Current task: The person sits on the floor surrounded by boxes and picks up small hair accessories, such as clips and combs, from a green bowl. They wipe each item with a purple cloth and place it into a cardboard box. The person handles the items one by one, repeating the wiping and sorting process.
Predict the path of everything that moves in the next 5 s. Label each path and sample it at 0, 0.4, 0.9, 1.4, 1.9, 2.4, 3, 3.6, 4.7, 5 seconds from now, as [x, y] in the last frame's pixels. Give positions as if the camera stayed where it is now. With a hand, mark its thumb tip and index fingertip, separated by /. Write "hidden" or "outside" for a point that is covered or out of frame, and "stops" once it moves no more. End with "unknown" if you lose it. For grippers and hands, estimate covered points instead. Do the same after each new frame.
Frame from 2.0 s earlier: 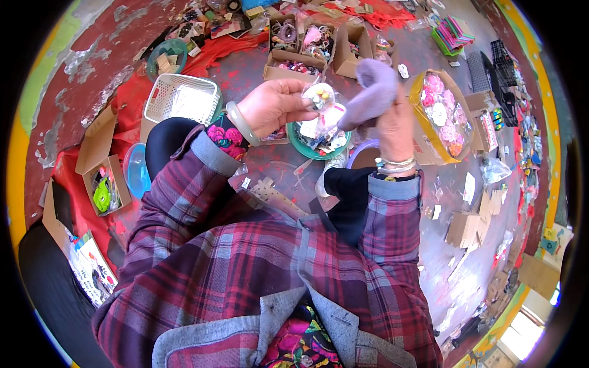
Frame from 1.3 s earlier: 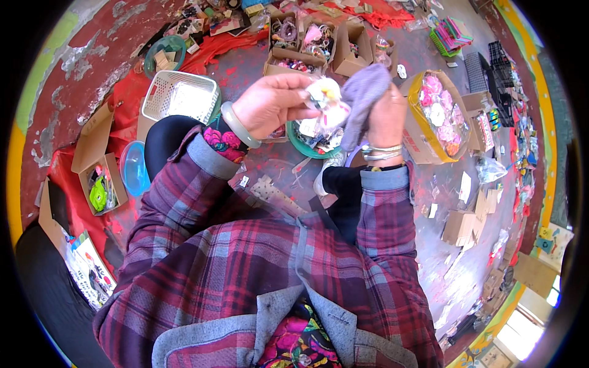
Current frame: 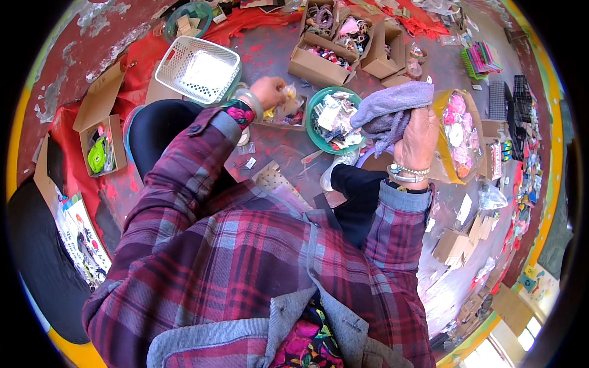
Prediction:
purple cloth: [388, 112] [382, 107] [391, 109] [405, 117] [467, 144] [462, 142] [458, 133] [423, 106] [395, 107] [405, 113]
small packet with blue hair clip: hidden hidden hidden hidden hidden hidden [383, 86] [375, 83] [382, 91] [375, 72]
left hand: [288, 98]/[283, 90] [295, 112]/[290, 108] [288, 122]/[286, 122] [288, 121]/[287, 119] [330, 104]/[329, 104] [331, 109]/[332, 104] [385, 83]/[398, 80] [375, 99]/[381, 81] [367, 95]/[370, 100] [351, 66]/[376, 59]
right hand: [424, 95]/[408, 88] [414, 89]/[398, 84] [422, 94]/[410, 88] [443, 103]/[432, 92] [497, 162]/[485, 128] [493, 164]/[484, 134] [488, 150]/[473, 117] [455, 113]/[431, 85] [413, 92]/[397, 86] [440, 110]/[413, 88]

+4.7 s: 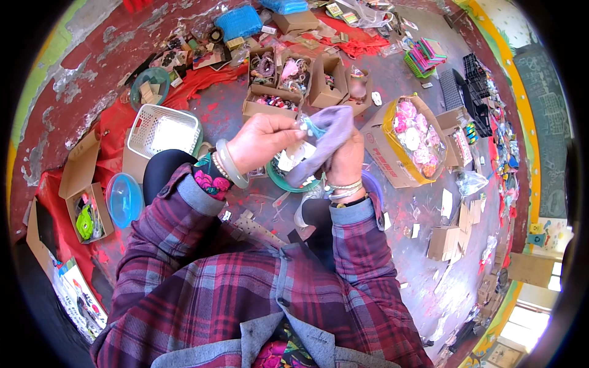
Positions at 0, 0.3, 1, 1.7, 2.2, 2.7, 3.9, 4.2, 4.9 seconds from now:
purple cloth: [327, 138] [336, 141] [319, 146] [312, 146] [303, 150] [382, 146] [365, 176] [390, 190] [387, 186]
small packet with blue hair clip: [311, 128] [297, 115] [311, 121] [305, 124] [290, 143] [291, 123] hidden hidden hidden
left hand: [299, 135]/[304, 138] [277, 116]/[294, 104] [295, 133]/[306, 124] [291, 142]/[305, 131] [292, 147]/[292, 132] [283, 119]/[285, 116] [291, 133]/[295, 135] [284, 134]/[284, 136] [282, 153]/[279, 150]
right hand: [339, 120]/[324, 118] [365, 127]/[341, 115] [339, 118]/[318, 115] [323, 122]/[310, 117] [307, 133]/[298, 138] [417, 136]/[394, 127] [388, 168]/[366, 165] [374, 194]/[429, 191] [408, 189]/[419, 173]

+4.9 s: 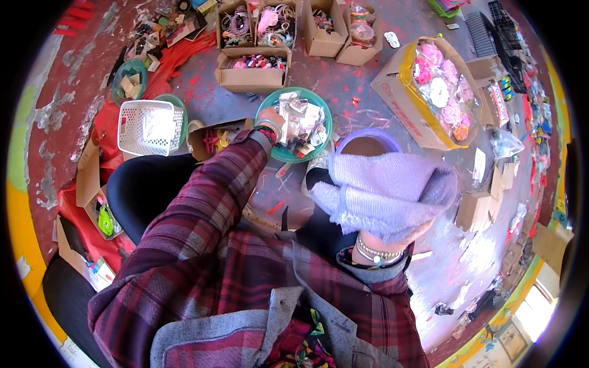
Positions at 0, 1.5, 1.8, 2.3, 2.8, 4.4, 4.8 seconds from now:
purple cloth: [387, 193] [255, 168] [244, 184] [232, 195] [231, 194] [250, 191] [248, 189]
long white packet with green hair ornament: hidden [243, 162] [230, 179] [211, 172] [200, 162] hidden hidden
left hand: [279, 117]/[276, 114] [227, 172]/[233, 149] [225, 172]/[252, 150] [186, 150]/[227, 135] [167, 136]/[201, 118] [228, 132]/[220, 138] [220, 126]/[219, 131]
right hand: [415, 210]/[443, 170] [246, 159]/[244, 143] [232, 175]/[229, 161] [221, 196]/[219, 174] [224, 192]/[221, 178] [252, 163]/[250, 163] [251, 170]/[248, 165]

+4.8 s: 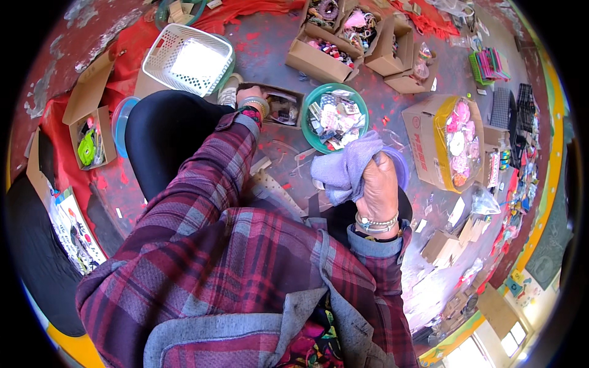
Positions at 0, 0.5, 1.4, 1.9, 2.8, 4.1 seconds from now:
purple cloth: [346, 167] [348, 168] [347, 169] [347, 169] [414, 183] [437, 190]
left hand: [262, 90]/[258, 94] [270, 104]/[266, 104] [266, 95]/[268, 98] [278, 97]/[265, 99] [264, 88]/[266, 86] [321, 127]/[319, 125]
right hand: [360, 151]/[353, 145] [361, 153]/[353, 145] [363, 151]/[349, 150] [361, 153]/[348, 150] [459, 206]/[455, 175] [471, 213]/[467, 179]

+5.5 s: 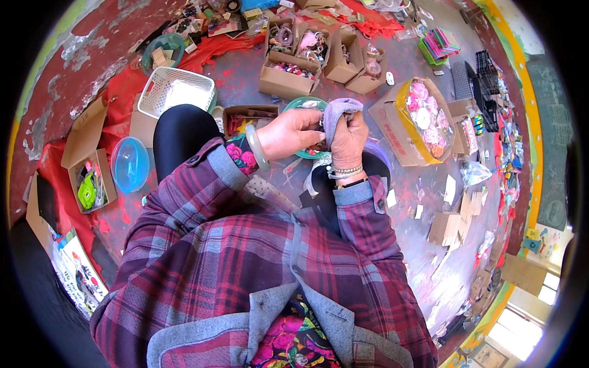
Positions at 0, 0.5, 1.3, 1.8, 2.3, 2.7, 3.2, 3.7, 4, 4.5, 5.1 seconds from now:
purple cloth: [339, 114] [354, 116] [333, 117] [350, 119] [357, 122] [356, 126] [352, 123] stops
black banana hair clip with flowers: [322, 124] [320, 108] [312, 95] [330, 107] [331, 100] [332, 110] [326, 121] [323, 105] [319, 98] [322, 101] [321, 114]
left hand: [320, 138]/[330, 130] [313, 109]/[323, 106] [317, 107]/[321, 97] [310, 97]/[318, 101] [302, 113]/[314, 101] [299, 125]/[316, 105] [300, 128]/[315, 88] [298, 101]/[304, 98] [289, 93]/[295, 93] [292, 107]/[299, 99] [301, 108]/[309, 97]
right hand: [336, 107]/[336, 103] [384, 107]/[357, 95] [338, 107]/[335, 100] [363, 109]/[356, 102] [383, 112]/[365, 98] [384, 115]/[362, 101] [365, 112]/[359, 106] [360, 114]/[360, 107] [364, 113]/[361, 103] [354, 117]/[353, 108] [352, 116]/[354, 106]

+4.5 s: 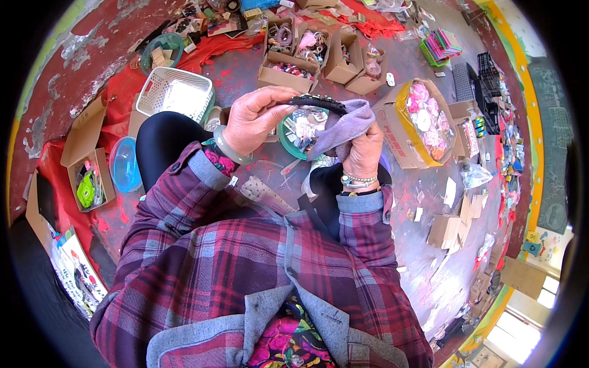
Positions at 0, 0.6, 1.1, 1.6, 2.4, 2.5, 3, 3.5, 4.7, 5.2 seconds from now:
purple cloth: [345, 127] [346, 126] [348, 128] [349, 128] [343, 131] [347, 129] [350, 128] [347, 125] [332, 110] [343, 123]
black banana hair clip with flowers: [317, 102] [316, 116] [314, 123] [313, 131] [302, 135] [305, 131] [305, 119] [306, 117] [316, 102] [327, 112]
left hand: [286, 108]/[293, 100] [295, 110]/[304, 98] [291, 115]/[303, 108] [293, 125]/[304, 110] [292, 144]/[311, 120] [293, 138]/[311, 114] [291, 120]/[302, 106] [290, 112]/[299, 110] [307, 109]/[311, 100] [312, 111]/[323, 107]
right hand: [350, 119]/[349, 109] [348, 117]/[350, 108] [346, 129]/[350, 113] [346, 129]/[348, 112] [345, 125]/[346, 112] [348, 124]/[350, 110] [355, 119]/[359, 106] [351, 117]/[354, 106] [354, 106]/[336, 91] [372, 106]/[345, 100]

